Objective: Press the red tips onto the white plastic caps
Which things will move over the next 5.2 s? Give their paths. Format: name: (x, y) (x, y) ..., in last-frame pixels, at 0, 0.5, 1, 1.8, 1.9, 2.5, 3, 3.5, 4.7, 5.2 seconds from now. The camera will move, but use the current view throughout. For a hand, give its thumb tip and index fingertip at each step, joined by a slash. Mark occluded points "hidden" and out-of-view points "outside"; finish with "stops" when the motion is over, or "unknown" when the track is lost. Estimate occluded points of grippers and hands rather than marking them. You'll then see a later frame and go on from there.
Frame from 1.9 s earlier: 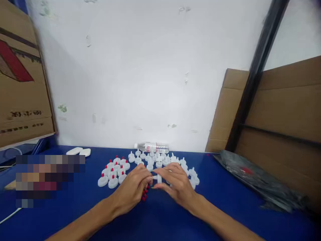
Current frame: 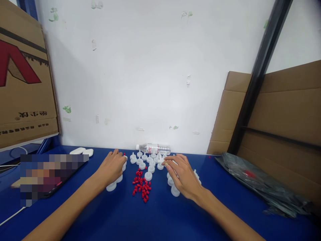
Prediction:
white plastic cap: hidden (171, 176) (164, 181) (161, 174) (160, 175) (160, 178) (150, 160) hidden hidden hidden
white plastic cap: (148, 176) (148, 176) (148, 176) (148, 176) (148, 176) (148, 176) (148, 176) (148, 176) (156, 179) (155, 184)
left hand: (119, 163)/(123, 167) (132, 161)/(132, 161) (138, 172)/(138, 173) (149, 174)/(155, 175) (148, 173)/(155, 174) (150, 176)/(153, 181) (140, 160)/(149, 158) (127, 163)/(130, 166) (130, 168)/(132, 173) (144, 169)/(147, 170)
right hand: (169, 166)/(162, 165) (163, 173)/(170, 175) (161, 179)/(162, 178) (159, 180)/(156, 168) (158, 181)/(156, 169) (158, 185)/(155, 175) (158, 180)/(155, 162) (159, 180)/(152, 172) (157, 182)/(153, 169) (154, 190)/(156, 181)

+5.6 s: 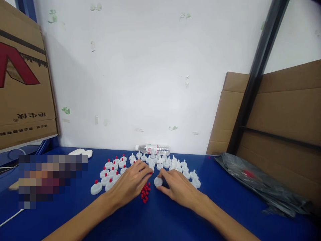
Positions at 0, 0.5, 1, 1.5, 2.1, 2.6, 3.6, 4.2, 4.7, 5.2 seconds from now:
white plastic cap: (158, 181) (160, 179) (159, 177) (158, 177) (156, 167) hidden hidden hidden hidden hidden
left hand: (149, 175)/(155, 173) (149, 178)/(157, 178) (150, 177)/(158, 175) (149, 175)/(151, 180) (146, 169)/(149, 169) (132, 166)/(131, 169) (141, 165)/(142, 167) (145, 168)/(147, 166) (138, 172)/(136, 178) (135, 170)/(136, 173)
right hand: (160, 188)/(159, 180) (160, 184)/(160, 177) (159, 182)/(158, 174) (158, 183)/(155, 169) (158, 180)/(157, 160) (164, 178)/(158, 164) (160, 181)/(151, 170) (159, 178)/(155, 167) stops

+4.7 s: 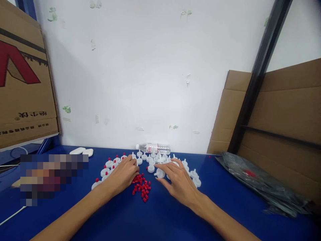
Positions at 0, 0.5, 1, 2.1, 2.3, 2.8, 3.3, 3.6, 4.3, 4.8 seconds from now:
white plastic cap: (160, 173) (160, 174) (160, 174) (159, 179) (159, 178) (144, 174) (133, 171) (132, 172) (132, 172) hidden
small red tip: hidden hidden (155, 174) (152, 177) (153, 177) (144, 172) (136, 169) (132, 167) (132, 167) hidden
left hand: (138, 171)/(136, 177) (136, 168)/(136, 171) (153, 175)/(156, 174) (151, 176)/(149, 188) (152, 175)/(152, 186) (136, 162)/(138, 163) (135, 164)/(135, 164) (132, 164)/(125, 171) (132, 161)/(125, 170) (133, 154)/(133, 158)
right hand: (160, 178)/(154, 167) (159, 178)/(155, 168) (159, 179)/(156, 169) (158, 184)/(153, 170) (158, 183)/(152, 168) (164, 173)/(158, 159) (162, 177)/(155, 164) (162, 176)/(155, 166) stops

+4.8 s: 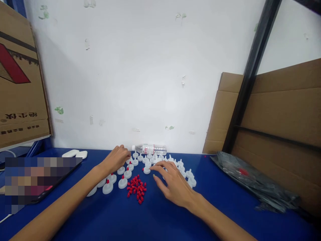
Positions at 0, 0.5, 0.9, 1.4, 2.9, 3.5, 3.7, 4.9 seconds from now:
white plastic cap: hidden (153, 169) (156, 170) (156, 172) (156, 170) (155, 170) (155, 171) (138, 162)
left hand: (128, 155)/(128, 160) (151, 167)/(153, 167) (144, 166)/(146, 165) (135, 165)/(141, 165) (149, 172)/(152, 172) (148, 170)/(152, 170) (149, 171)/(152, 170) (137, 159)/(139, 160)
right hand: (157, 177)/(150, 169) (154, 178)/(153, 162) (156, 174)/(154, 167) (155, 177)/(153, 169) (157, 175)/(154, 166) (156, 174)/(152, 165) (155, 176)/(150, 165) (162, 169)/(154, 159)

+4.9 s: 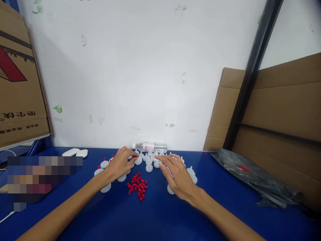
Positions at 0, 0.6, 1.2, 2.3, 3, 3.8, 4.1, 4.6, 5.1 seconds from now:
white plastic cap: (138, 160) (139, 167) stops
white plastic cap: hidden hidden hidden (157, 170) (157, 170) (155, 170) (159, 174) (159, 183) (160, 183)
left hand: (138, 157)/(140, 158) (133, 160)/(140, 159) (148, 159)/(149, 157) (145, 166)/(144, 170) (153, 165)/(152, 167) (147, 158)/(152, 161) (134, 154)/(136, 150) (131, 155)/(134, 156) (151, 162)/(153, 156)
right hand: (163, 166)/(154, 157) (161, 169)/(150, 164) (154, 176)/(153, 157) (156, 174)/(153, 167) (156, 175)/(152, 167) (156, 174)/(152, 167) (158, 175)/(156, 174) (157, 174)/(155, 176) (154, 177)/(153, 161)

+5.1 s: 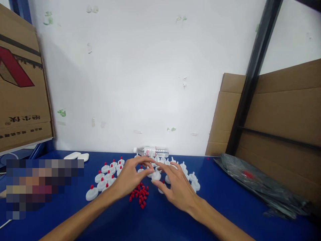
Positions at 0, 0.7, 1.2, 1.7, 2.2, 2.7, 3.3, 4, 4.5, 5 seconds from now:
white plastic cap: (141, 173) (141, 173) (141, 173) (141, 173) (141, 173) (141, 173) (139, 172) (137, 170) stops
white plastic cap: (161, 189) (161, 189) (161, 189) (161, 189) (161, 189) (161, 189) (157, 186) (153, 177) (129, 155) (127, 159)
white plastic cap: (156, 176) (160, 174) (159, 176) (158, 184) (156, 182) (131, 165) hidden hidden hidden hidden
small red tip: hidden hidden (153, 170) (153, 181) (153, 177) hidden hidden hidden hidden hidden
left hand: (153, 167)/(155, 161) (151, 188)/(149, 190) (154, 172)/(157, 170) (155, 179)/(153, 183) (155, 175)/(152, 180) (131, 159)/(132, 161) (140, 167)/(143, 169) (154, 183)/(156, 174) (130, 156)/(132, 154) (130, 156)/(127, 157)
right hand: (155, 182)/(154, 166) (159, 178)/(156, 171) (157, 180)/(155, 174) (156, 188)/(153, 181) (154, 186)/(151, 180) (161, 177)/(160, 179) (160, 181)/(158, 186) (159, 178)/(155, 178) (163, 176)/(154, 166) (161, 178)/(152, 170)

